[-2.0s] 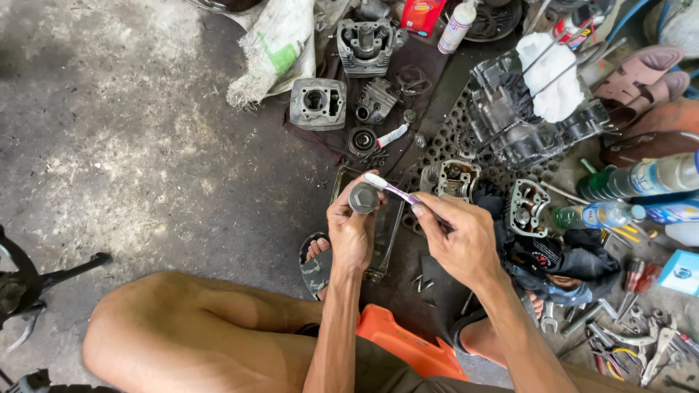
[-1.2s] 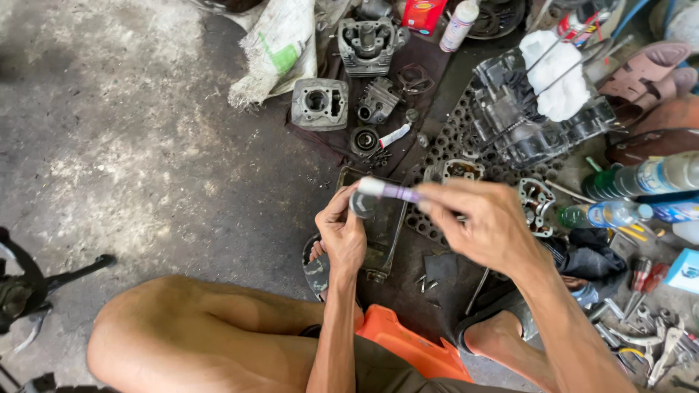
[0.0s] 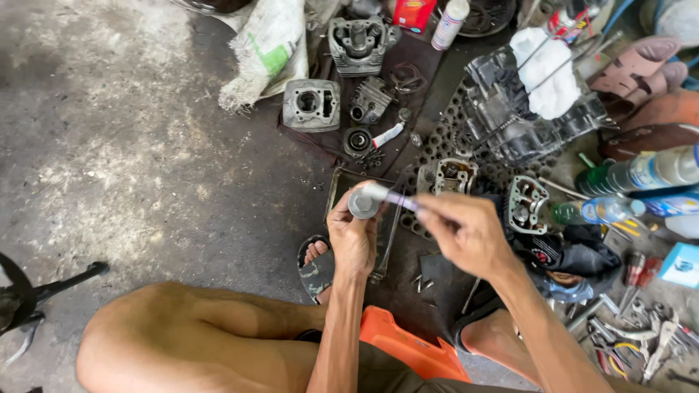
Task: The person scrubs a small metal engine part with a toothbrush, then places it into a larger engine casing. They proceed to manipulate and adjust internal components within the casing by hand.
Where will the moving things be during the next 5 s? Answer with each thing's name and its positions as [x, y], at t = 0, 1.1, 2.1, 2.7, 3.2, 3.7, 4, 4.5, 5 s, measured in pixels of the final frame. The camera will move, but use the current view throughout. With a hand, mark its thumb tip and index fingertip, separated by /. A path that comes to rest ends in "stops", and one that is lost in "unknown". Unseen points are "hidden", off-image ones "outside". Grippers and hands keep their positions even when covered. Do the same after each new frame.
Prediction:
purple and white toothbrush: [406, 203] [415, 193] [427, 188] [384, 258] [367, 252] stops
small round metal cap: [364, 203] [361, 205] [358, 207] [395, 205] [453, 234] [532, 203] [534, 204] [528, 205] [528, 205]
left hand: [376, 199]/[370, 183] [366, 196]/[350, 196] [356, 198]/[348, 198] [393, 203]/[392, 200] [456, 226]/[467, 226] [464, 236]/[461, 223] [455, 249]/[450, 237] [505, 243]/[500, 246] [529, 254]/[517, 267]
right hand: [417, 211]/[405, 203] [426, 204]/[418, 191] [432, 202]/[428, 192] [391, 242]/[396, 231] [466, 235]/[464, 226] [533, 201]/[541, 201] [534, 201]/[549, 199] [521, 264]/[520, 255] [538, 271]/[544, 269]

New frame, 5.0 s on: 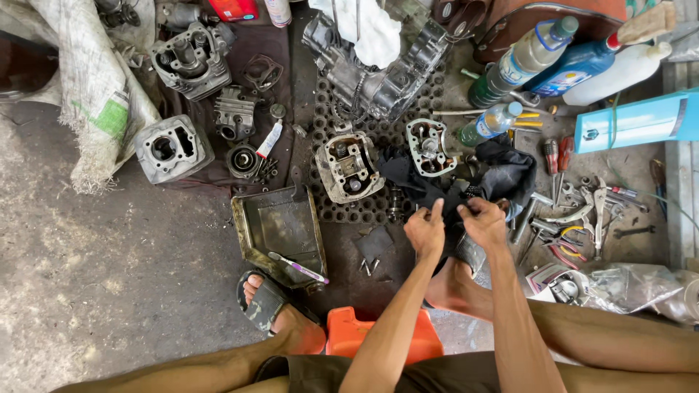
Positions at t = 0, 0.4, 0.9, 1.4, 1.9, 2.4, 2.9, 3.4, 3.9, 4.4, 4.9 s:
finned cylinder head with valve springs: [349, 167] [349, 167] [349, 167] [349, 167] [349, 167] [346, 166] [346, 166] [350, 197] [345, 198] [349, 194] [353, 203]
short steel camshaft: [394, 204] [394, 204] [341, 205] [219, 170] stops
left hand: [439, 201]/[436, 217] [411, 213]/[383, 215] [347, 203]/[352, 210] [226, 176]/[214, 181] [222, 178]/[208, 179] [361, 183]/[349, 179] [353, 169]/[329, 177] [342, 202]/[332, 203] [286, 215]/[283, 217] [343, 202]/[333, 204] [351, 220]/[347, 214]
right hand: [458, 209]/[464, 204] [444, 208]/[445, 205] [435, 217]/[441, 211] [376, 221]/[381, 205] [354, 215]/[357, 214] [376, 180]/[375, 187] [380, 173]/[378, 186] [379, 203]/[379, 211] [310, 289]/[316, 261] [348, 241]/[356, 233] [373, 194]/[372, 209]

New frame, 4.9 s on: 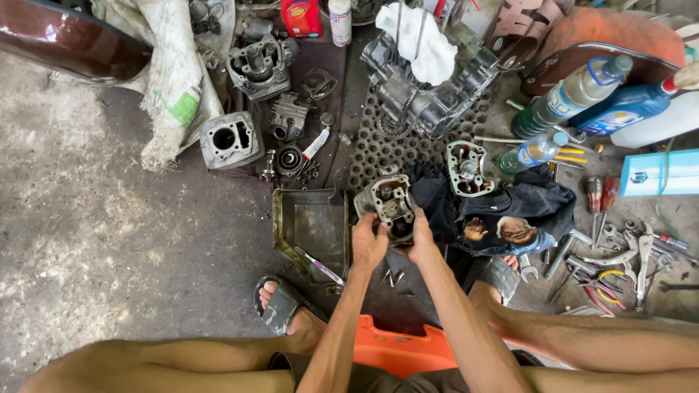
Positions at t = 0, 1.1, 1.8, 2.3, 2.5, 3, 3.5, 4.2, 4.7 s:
purple and white toothbrush: [321, 267] [321, 267] [321, 267] [321, 267] [321, 267] [309, 268] [325, 246] [306, 239] [319, 283]
finned cylinder head with valve springs: [389, 207] [286, 258] [277, 265] [272, 264] [221, 255] [170, 269] [182, 265] [169, 268] [195, 245]
left hand: [385, 224]/[381, 218] [198, 248]/[243, 209] [213, 248]/[260, 225] [240, 253]/[249, 243] [193, 258]/[209, 259] [140, 300]/[160, 280] [143, 299]/[161, 266] [140, 309]/[159, 278] [164, 279]/[180, 255]
right hand: [409, 202]/[406, 218] [321, 218]/[305, 237] [254, 248]/[264, 200] [237, 272]/[213, 196] [309, 161]/[311, 171] [322, 277]/[323, 269] [333, 251]/[333, 242] [304, 248]/[312, 241] [325, 293]/[333, 285]

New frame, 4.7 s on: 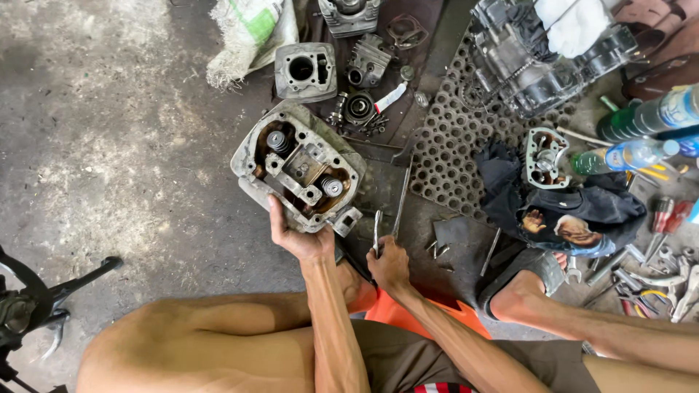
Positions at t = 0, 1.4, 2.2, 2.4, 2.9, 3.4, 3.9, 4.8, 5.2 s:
finned cylinder head with valve springs: [299, 168] [369, 167] [456, 175] [457, 188] [460, 173] [454, 170] [451, 172] [462, 153] [455, 158]
left hand: [263, 196]/[276, 175] [341, 181]/[350, 169] [434, 169]/[442, 166] [445, 184]/[449, 186] [459, 163]/[459, 169] [441, 173]/[435, 191] [444, 181]/[425, 189] [471, 176]/[448, 148] [459, 187]/[444, 171]
right hand: [373, 249]/[381, 243] [447, 217]/[449, 215] [511, 188]/[511, 182] [497, 204]/[497, 200] [499, 187]/[499, 185] [496, 193]/[496, 189] [492, 180]/[495, 173] [494, 175]/[493, 173] [485, 174]/[486, 174]

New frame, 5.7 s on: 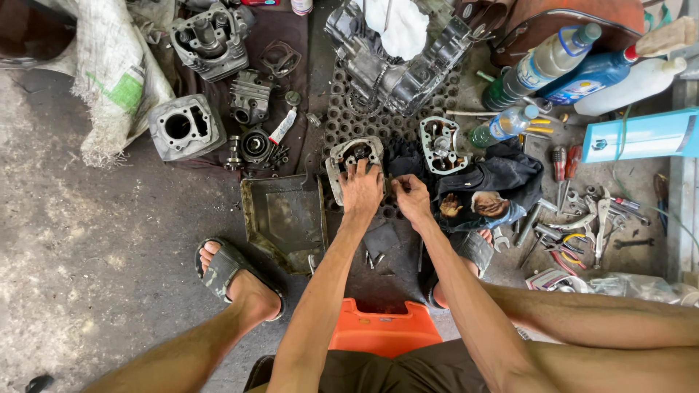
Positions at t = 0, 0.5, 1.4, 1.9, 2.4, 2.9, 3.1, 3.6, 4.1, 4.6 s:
left hand: [379, 174]/[377, 175] [384, 207]/[345, 162] [386, 211]/[346, 175] stops
right hand: [394, 182]/[394, 182] [388, 187]/[389, 185] [381, 173]/[386, 172] [378, 179]/[382, 179] [385, 187]/[390, 185] [376, 173]/[380, 171] [384, 191]/[389, 189] [377, 174]/[383, 172] [384, 186]/[391, 187] [380, 190]/[385, 189]

